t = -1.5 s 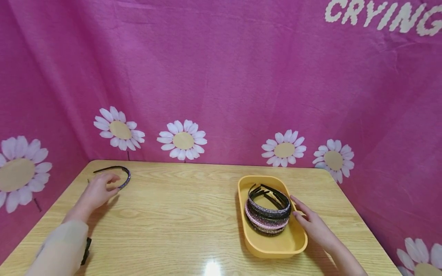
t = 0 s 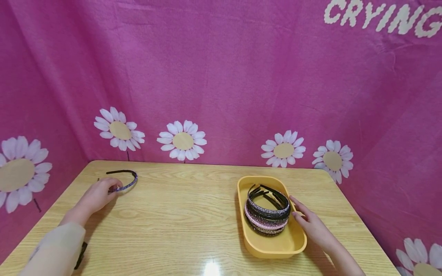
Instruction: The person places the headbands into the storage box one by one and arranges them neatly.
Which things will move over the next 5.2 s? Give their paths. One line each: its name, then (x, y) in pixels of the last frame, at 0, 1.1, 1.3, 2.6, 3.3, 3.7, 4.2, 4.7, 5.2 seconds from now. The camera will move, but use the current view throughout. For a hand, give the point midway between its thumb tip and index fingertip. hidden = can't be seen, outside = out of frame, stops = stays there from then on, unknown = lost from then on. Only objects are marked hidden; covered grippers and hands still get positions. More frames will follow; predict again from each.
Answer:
blue glitter headband: (131, 185) (133, 179) (135, 176) (160, 168) (188, 160) (204, 158) (227, 157) (251, 165) (266, 178)
left hand: (129, 188) (130, 180) (131, 179) (151, 174) (175, 168) (190, 166) (210, 163) (230, 169) (246, 179)

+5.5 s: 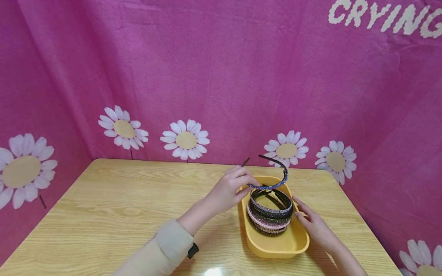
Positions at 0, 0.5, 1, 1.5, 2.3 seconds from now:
blue glitter headband: (275, 186) (281, 198) (280, 204) (278, 207) (278, 208)
left hand: (256, 184) (265, 194) (266, 199) stops

